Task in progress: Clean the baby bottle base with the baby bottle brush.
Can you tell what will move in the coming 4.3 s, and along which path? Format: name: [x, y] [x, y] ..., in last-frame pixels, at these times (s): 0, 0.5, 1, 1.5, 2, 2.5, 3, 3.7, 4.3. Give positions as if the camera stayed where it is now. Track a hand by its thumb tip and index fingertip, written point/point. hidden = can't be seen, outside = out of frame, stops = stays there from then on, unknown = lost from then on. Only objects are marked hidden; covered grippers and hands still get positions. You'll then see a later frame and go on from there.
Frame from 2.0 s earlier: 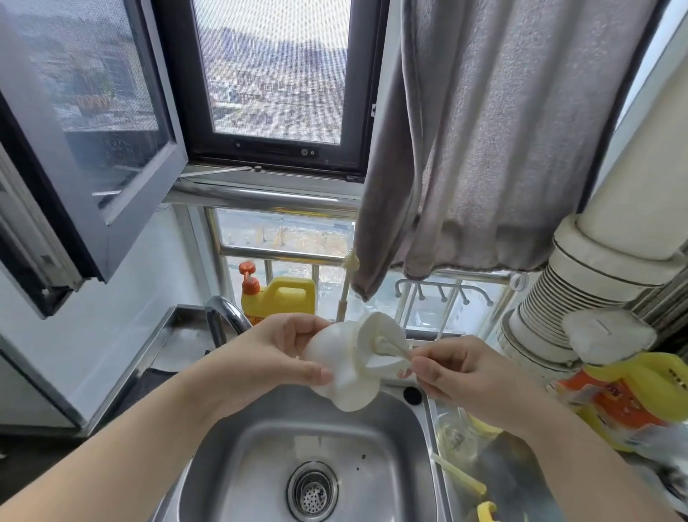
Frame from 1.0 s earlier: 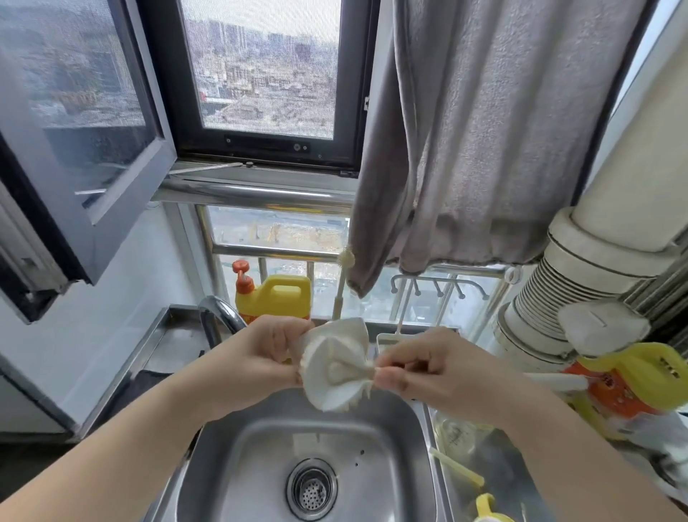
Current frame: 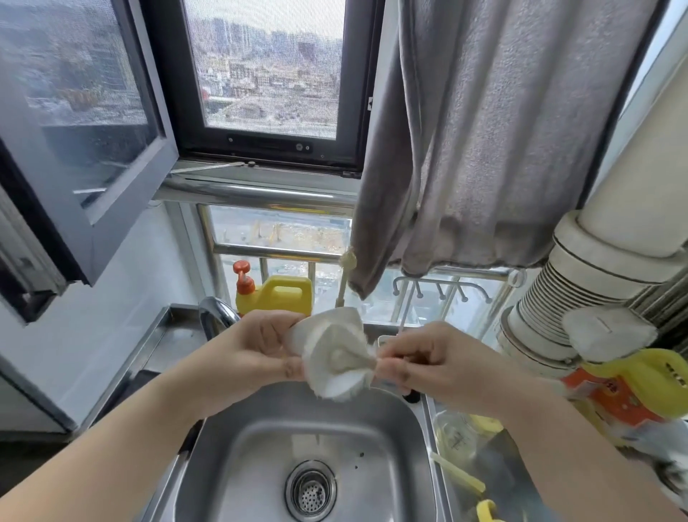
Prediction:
white baby bottle base cup: [314, 334] [319, 344] [314, 339] [322, 344] [331, 367] [316, 335] [312, 336] [313, 350] [330, 366]
white long-handled bottle brush: [368, 363] [408, 348] [411, 362] [404, 364] [412, 394] [395, 347] [389, 377] [386, 350] [392, 368]
left hand: [321, 376]/[338, 355] [322, 372]/[326, 346] [310, 390]/[303, 347] [321, 398]/[332, 347] [342, 420]/[353, 372] [320, 354]/[343, 309] [317, 346]/[331, 311] [305, 376]/[327, 326] [339, 409]/[353, 353]
right hand: [371, 366]/[376, 388] [405, 355]/[412, 378] [415, 370]/[419, 400] [400, 369]/[415, 412] [407, 396]/[417, 428] [397, 356]/[401, 385] [387, 380]/[394, 404] [384, 355]/[385, 394] [395, 374]/[389, 404]

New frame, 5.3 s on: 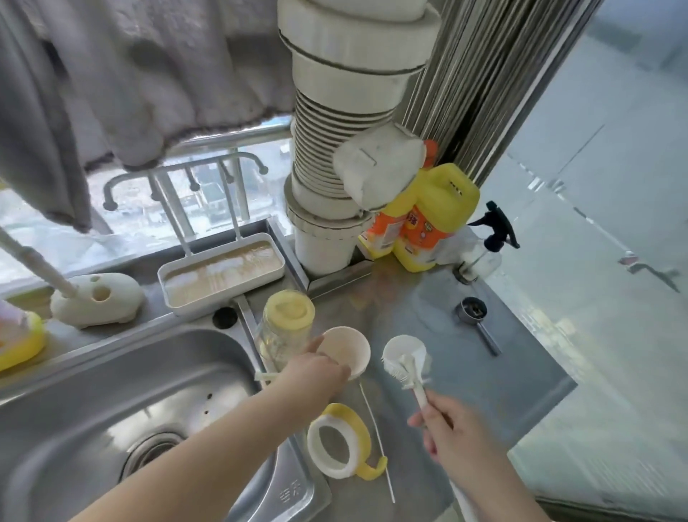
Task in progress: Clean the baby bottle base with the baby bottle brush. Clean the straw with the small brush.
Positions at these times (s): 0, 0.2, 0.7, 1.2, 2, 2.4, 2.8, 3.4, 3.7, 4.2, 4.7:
white long-handled bottle brush: [420, 396] [415, 376] [404, 361] [391, 390] [272, 479] stops
yellow straw: [267, 377] [267, 377] [267, 377] [299, 375] [219, 401] outside outside outside outside outside outside
thin white straw brush: [378, 441] [378, 441] [378, 441] [378, 441] [367, 371] outside outside outside outside outside outside
left hand: [319, 371]/[340, 360] [325, 372]/[347, 361] [280, 409]/[300, 375] [272, 399]/[286, 383] [215, 421]/[221, 408] outside outside outside outside outside outside
right hand: [421, 406]/[409, 426] [410, 391]/[396, 401] [391, 354]/[392, 361] [382, 368]/[388, 368] [366, 371]/[367, 383] outside outside outside outside outside outside

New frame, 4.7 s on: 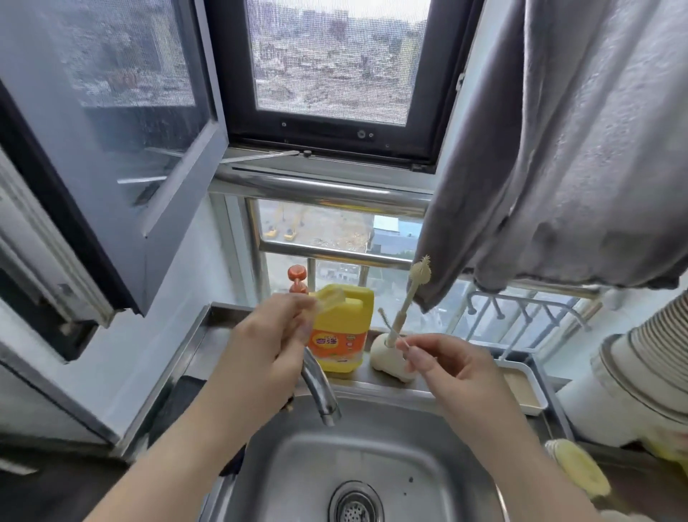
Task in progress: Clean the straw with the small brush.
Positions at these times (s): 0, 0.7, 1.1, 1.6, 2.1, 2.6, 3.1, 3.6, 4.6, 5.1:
yellow straw: [326, 301] [474, 427] [504, 493] [496, 487] [446, 452] [473, 430] [472, 434] [471, 437] [479, 425] [486, 430]
thin white straw brush: [391, 330] [559, 480] outside [564, 517] [526, 480] [514, 426] [527, 410] [534, 414] [545, 397] [559, 407]
left hand: [313, 318]/[322, 307] [466, 442]/[491, 427] [493, 491]/[520, 472] [508, 488]/[492, 476] [440, 466]/[446, 467] [472, 440]/[482, 442] [464, 437]/[468, 450] [467, 447]/[470, 445] [477, 433]/[479, 429] [480, 429]/[487, 442]
right hand: [406, 351]/[396, 349] [579, 493]/[574, 514] outside outside [561, 490]/[561, 490] [514, 389]/[519, 418] [520, 394]/[508, 411] [541, 384]/[535, 399] [524, 390]/[514, 413] [555, 384]/[542, 401]

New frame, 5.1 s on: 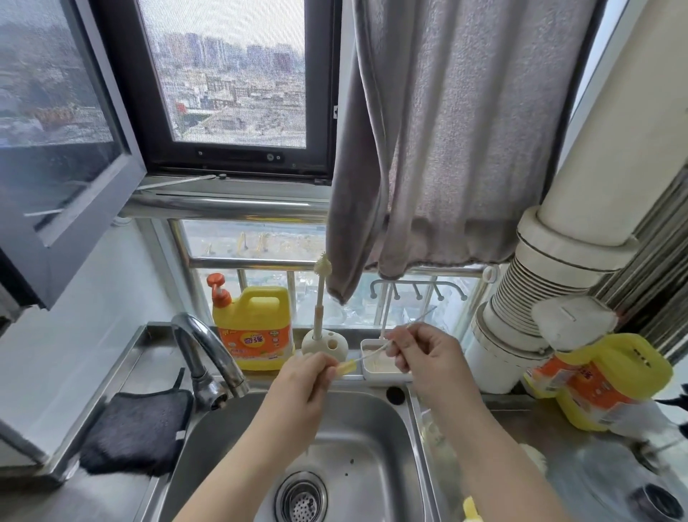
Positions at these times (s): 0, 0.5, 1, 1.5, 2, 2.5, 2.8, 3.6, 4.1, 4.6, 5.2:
left hand: [335, 366]/[342, 377] [337, 374]/[340, 381] [335, 370]/[330, 375] [331, 369]/[335, 379] [338, 370]/[342, 372] [335, 365]/[341, 375] [332, 368]/[335, 379] [342, 375]/[343, 388] [319, 380]/[331, 396] [329, 376]/[336, 394] [335, 379]/[337, 400]
right hand: [392, 327]/[382, 341] [372, 348]/[367, 366] [373, 348]/[367, 366] [398, 327]/[389, 341] [377, 341]/[369, 357] [378, 341]/[371, 356] [382, 332]/[373, 347] [410, 314]/[399, 327] [422, 309]/[411, 322] [399, 322]/[387, 336] [393, 322]/[382, 339]

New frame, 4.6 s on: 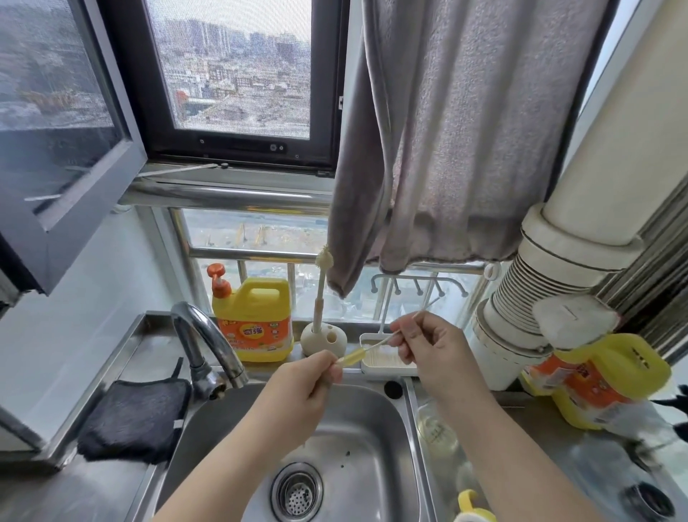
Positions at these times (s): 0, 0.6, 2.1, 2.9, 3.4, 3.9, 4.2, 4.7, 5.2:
yellow straw: [349, 358] [352, 361] [350, 366] [353, 373] [349, 373] [348, 390] [357, 412] [389, 461] [376, 474]
thin white straw brush: [394, 335] [387, 342] [388, 346] [390, 340] [405, 344] [393, 367] [400, 389] [458, 472] [409, 487]
left hand: [329, 369]/[336, 386] [336, 372]/[338, 392] [336, 374]/[338, 396] [340, 383]/[345, 399] [347, 378]/[355, 387] [345, 393]/[356, 397] [359, 418]/[362, 419] [394, 468]/[400, 467] [380, 477]/[387, 476]
right hand: [401, 316]/[389, 330] [395, 316]/[383, 333] [400, 316]/[388, 333] [384, 332]/[373, 351] [419, 318]/[405, 334] [403, 340]/[387, 357] [408, 367]/[397, 384] [468, 463]/[464, 468] [418, 479]/[414, 482]

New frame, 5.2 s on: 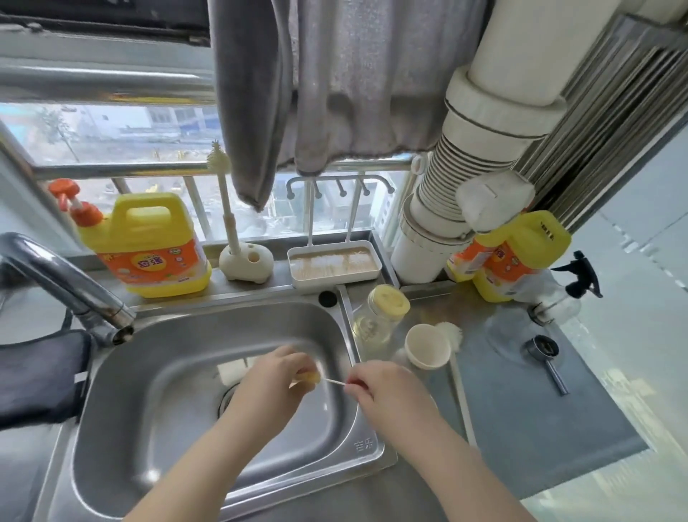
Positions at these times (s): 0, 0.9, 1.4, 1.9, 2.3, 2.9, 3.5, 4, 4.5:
yellow straw: [306, 379] [111, 368] [98, 364] [104, 355] [103, 355] [105, 352] [103, 352] [105, 350] [95, 345]
thin white straw brush: [340, 383] [192, 358] [186, 368] [168, 351] [172, 352] [168, 354] [170, 355] [172, 356] [165, 362]
left hand: [311, 381]/[317, 379] [113, 371]/[115, 374] [118, 344]/[129, 353] [130, 332]/[121, 352] [131, 334]/[114, 354] [130, 332]/[126, 335] [132, 334]/[125, 340] [136, 336]/[126, 342] [132, 330]/[119, 339]
right hand: [347, 375]/[345, 378] [201, 370]/[193, 378] [194, 383]/[178, 391] [176, 366]/[158, 371] [180, 368]/[161, 371] [175, 368]/[158, 373] [178, 370]/[161, 375] [180, 372]/[163, 378] [174, 378]/[157, 385]

